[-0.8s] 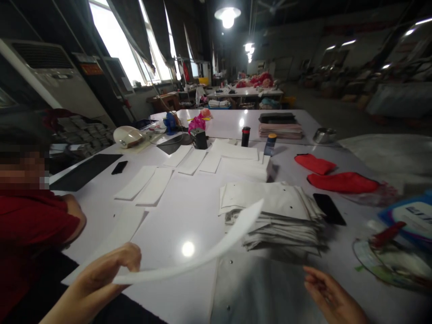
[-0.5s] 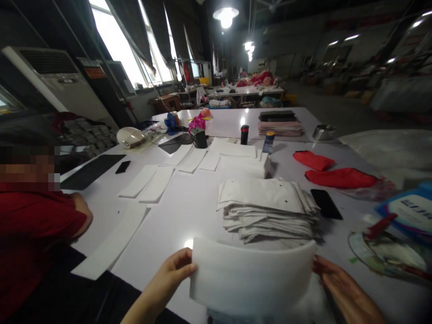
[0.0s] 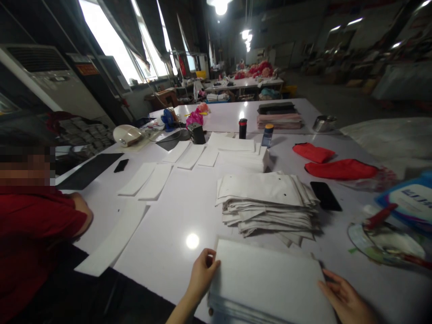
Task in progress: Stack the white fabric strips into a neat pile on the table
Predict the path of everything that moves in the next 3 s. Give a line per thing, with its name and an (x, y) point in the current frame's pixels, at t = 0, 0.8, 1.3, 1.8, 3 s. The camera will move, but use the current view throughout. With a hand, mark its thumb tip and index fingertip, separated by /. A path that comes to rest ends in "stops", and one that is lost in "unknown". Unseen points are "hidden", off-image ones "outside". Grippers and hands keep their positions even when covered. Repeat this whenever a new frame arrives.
white fabric strip: (269, 283) (266, 278) (266, 277) (270, 280) (273, 267)
left hand: (218, 260)/(216, 257) (221, 260)/(217, 258) (220, 261)/(216, 257) (225, 265)/(236, 257) (232, 265)/(228, 240)
right hand: (322, 281)/(325, 274) (316, 278)/(318, 274) (313, 277)/(316, 274) (312, 277)/(313, 273) (303, 227)/(302, 219)

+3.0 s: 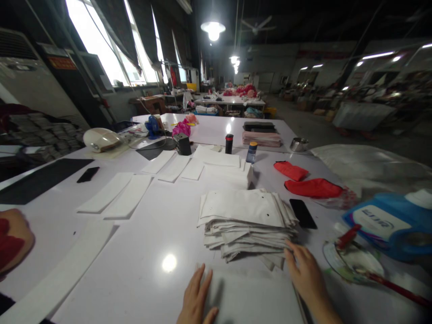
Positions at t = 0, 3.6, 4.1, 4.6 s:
white fabric strip: (66, 270) (253, 312) (253, 310) (248, 310)
left hand: (212, 302)/(209, 271) (177, 291)/(181, 275) (192, 304)/(192, 285) (196, 299)/(195, 292)

